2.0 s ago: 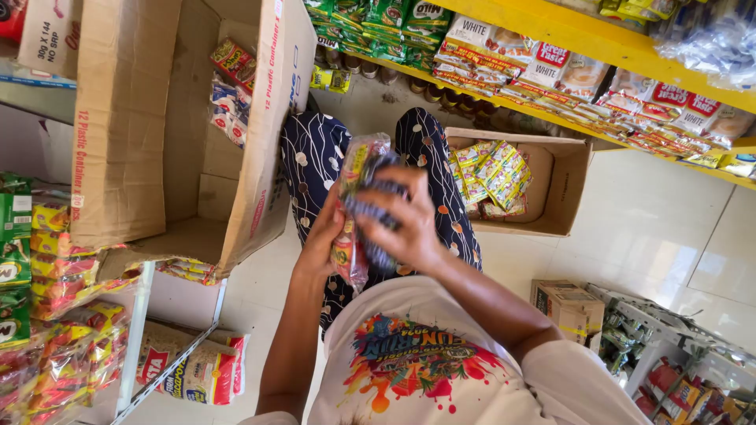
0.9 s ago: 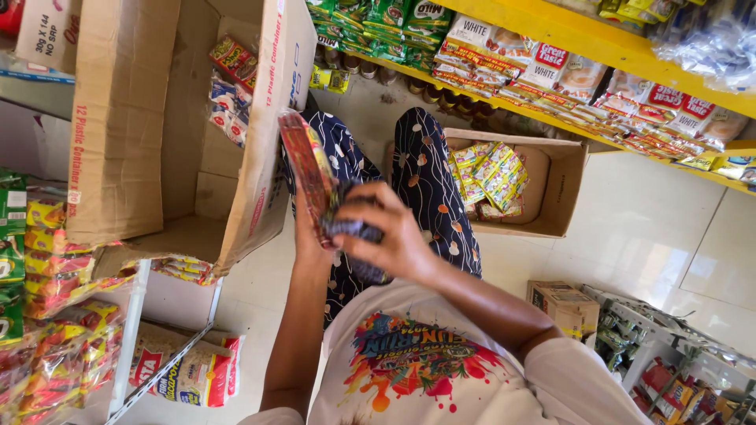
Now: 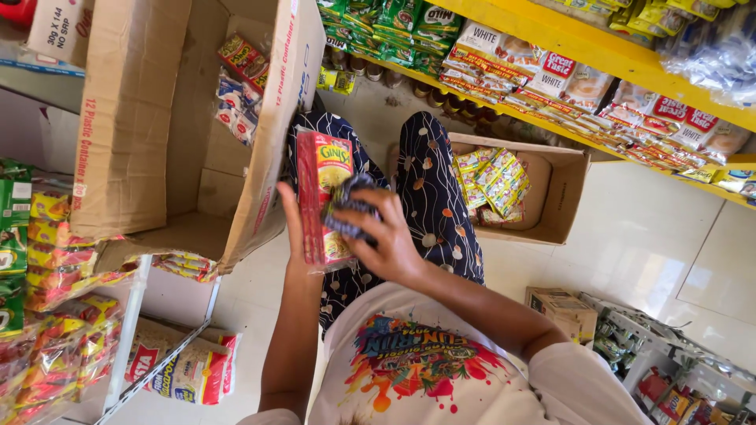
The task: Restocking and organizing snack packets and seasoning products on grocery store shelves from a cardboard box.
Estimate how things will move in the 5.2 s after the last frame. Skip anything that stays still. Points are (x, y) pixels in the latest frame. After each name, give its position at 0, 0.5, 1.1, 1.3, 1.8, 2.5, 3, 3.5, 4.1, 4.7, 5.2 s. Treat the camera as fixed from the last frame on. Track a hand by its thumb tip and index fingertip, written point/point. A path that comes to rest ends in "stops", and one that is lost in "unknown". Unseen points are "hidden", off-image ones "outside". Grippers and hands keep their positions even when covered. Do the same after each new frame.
red Ginisa seasoning pack: (324, 198) (354, 216) (359, 225) (357, 232) (355, 241) (328, 215) (334, 213) (342, 214) (326, 190) (321, 186) (324, 176)
dark patterned cloth: (352, 209) (367, 158) (370, 137) (373, 152) (375, 188) (370, 216) (355, 193) (381, 197) (348, 204) (338, 199) (387, 196)
left hand: (278, 184)/(340, 166) (328, 194)/(346, 176) (329, 202)/(347, 182) (338, 216)/(346, 181) (367, 237)/(357, 193) (315, 194)/(313, 162) (299, 181)/(325, 163) (322, 177)/(335, 160) (297, 183)/(327, 165) (275, 184)/(317, 163) (272, 187)/(307, 152)
right hand: (346, 235)/(342, 211) (344, 185)/(350, 163) (341, 156)/(357, 146) (354, 160)/(367, 151) (360, 202)/(371, 185) (371, 204)/(379, 189) (349, 172)/(353, 156) (370, 180)/(385, 162) (340, 241)/(335, 224) (329, 236)/(324, 220) (377, 217)/(380, 200)

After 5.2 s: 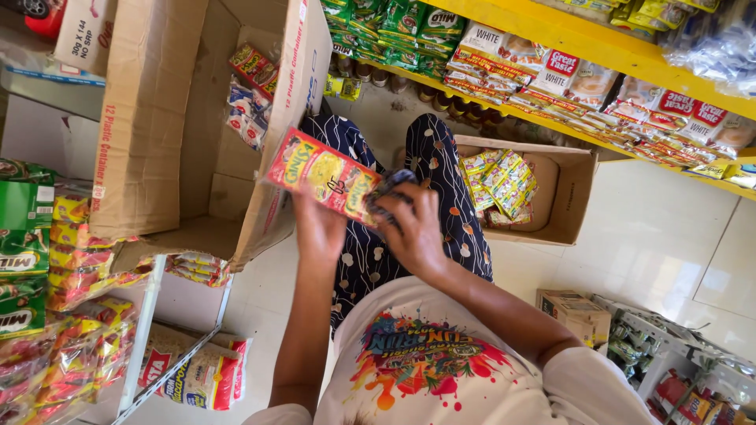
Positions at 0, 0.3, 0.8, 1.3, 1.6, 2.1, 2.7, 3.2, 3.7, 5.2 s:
red Ginisa seasoning pack: (327, 178) (328, 177) (330, 181) (343, 208) (307, 195) (343, 200) (359, 165) (365, 204) (314, 180) (278, 194)
dark patterned cloth: (389, 196) (373, 165) (393, 170) (402, 179) (381, 208) (417, 190) (354, 230) (363, 126) (333, 256) (347, 234)
left hand: (276, 188)/(311, 155) (339, 189)/(318, 166) (314, 190)/(298, 162) (343, 200)/(327, 183) (306, 189)/(290, 181) (340, 196)/(324, 182) (329, 185)/(364, 181) (331, 195)/(378, 192) (280, 186)/(323, 166) (274, 196)/(285, 181)
right hand: (379, 217)/(382, 200) (357, 197)/(358, 182) (390, 142)/(382, 139) (422, 161)/(413, 152) (403, 199)/(395, 186) (430, 160)/(397, 158) (346, 241)/(338, 221) (350, 122)/(350, 95) (330, 275)/(320, 263) (329, 245)/(329, 238)

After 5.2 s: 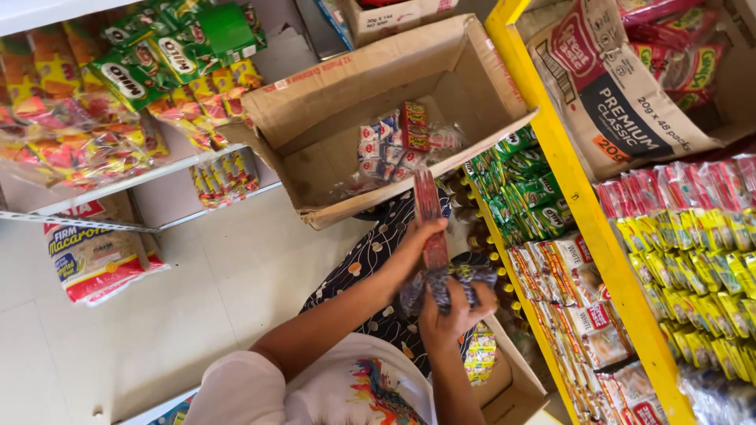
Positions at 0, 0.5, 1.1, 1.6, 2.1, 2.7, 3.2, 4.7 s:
red Ginisa seasoning pack: (430, 221) (415, 224) (443, 234) (447, 254) (423, 220) (387, 188) (411, 205) (475, 252)
dark patterned cloth: (446, 287) (445, 287) (467, 298) (475, 282) (439, 289) (535, 133) (508, 173) (508, 173)
left hand: (439, 222)/(434, 218) (419, 214)/(426, 233) (416, 215)/(455, 232) (439, 258)/(449, 235) (420, 231)/(422, 203) (382, 195)/(388, 181) (404, 209)/(406, 191) (463, 249)/(466, 225)
right hand: (429, 281)/(447, 278) (429, 296)/(436, 288) (470, 283)/(481, 273) (488, 260)/(504, 253) (423, 287)/(444, 254) (589, 192)/(563, 169) (471, 229)/(466, 221) (468, 290)/(488, 262)

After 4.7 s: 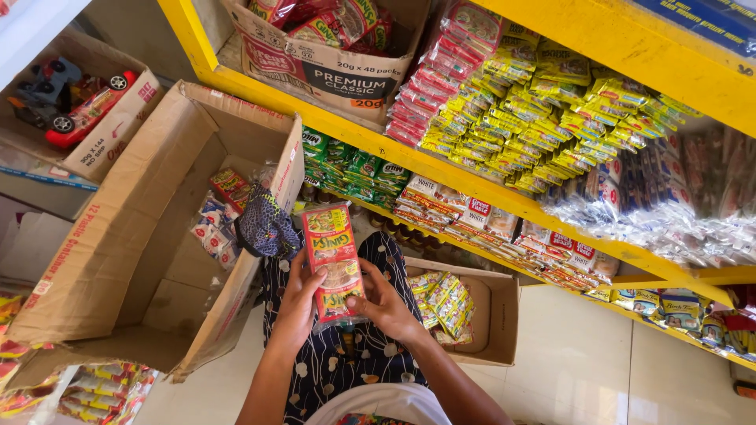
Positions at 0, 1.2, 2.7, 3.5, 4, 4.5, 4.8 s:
red Ginisa seasoning pack: (334, 263) (395, 126) outside outside outside stops
Premium Classic cardboard box: (331, 57) (331, 57) (331, 57) (331, 57) (305, 8) (304, 25) (304, 23)
left hand: (322, 271)/(314, 246) (321, 124)/(348, 103) (469, 1)/outside outside (345, 63)/(337, 19) (342, 65)/(331, 44) (340, 62)/(332, 41)
right hand: (349, 300)/(352, 259) (432, 211)/(430, 155) (493, 7)/outside outside (422, 88)/(424, 62) (378, 134)/(372, 109) (388, 131)/(380, 108)

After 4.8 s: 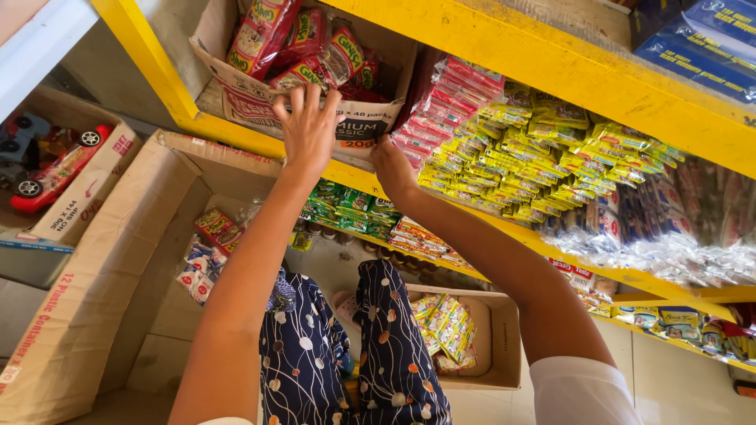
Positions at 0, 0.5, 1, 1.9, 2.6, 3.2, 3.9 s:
Premium Classic cardboard box: (305, 80) (304, 81) (312, 79) (308, 84) (283, 77) (279, 70) (279, 70)
left hand: (340, 114)/(333, 95) (331, 108)/(328, 88) (344, 139)/(330, 127) (359, 151)/(373, 152) (330, 144)/(351, 149) (352, 163)/(361, 158) (394, 107)/(419, 108)
right hand: (387, 176)/(377, 152) (391, 179)/(386, 159) (393, 179)/(387, 157) (398, 185)/(384, 157) (401, 187)/(396, 165) (402, 184)/(396, 163) (401, 183)/(393, 158)

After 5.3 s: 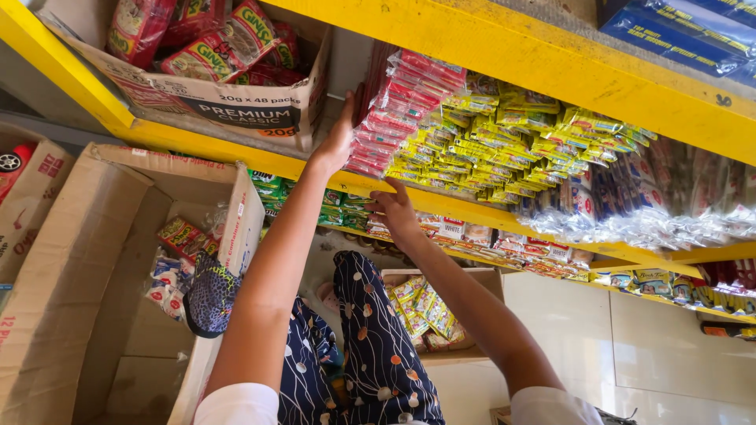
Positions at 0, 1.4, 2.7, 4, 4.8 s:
dark patterned cloth: (210, 295) (210, 295) (210, 295) (210, 287) (196, 236)
red Ginisa seasoning pack: (188, 240) (188, 240) (188, 240) (188, 240) (202, 220)
left hand: (350, 95)/(370, 92) (342, 88)/(359, 86) (295, 259)/(300, 245) (237, 307)/(227, 282) (225, 238)/(225, 243)
right hand: (377, 197)/(382, 180) (375, 189)/(383, 167) (335, 247)/(329, 240) (217, 270)/(220, 250) (218, 243)/(209, 222)

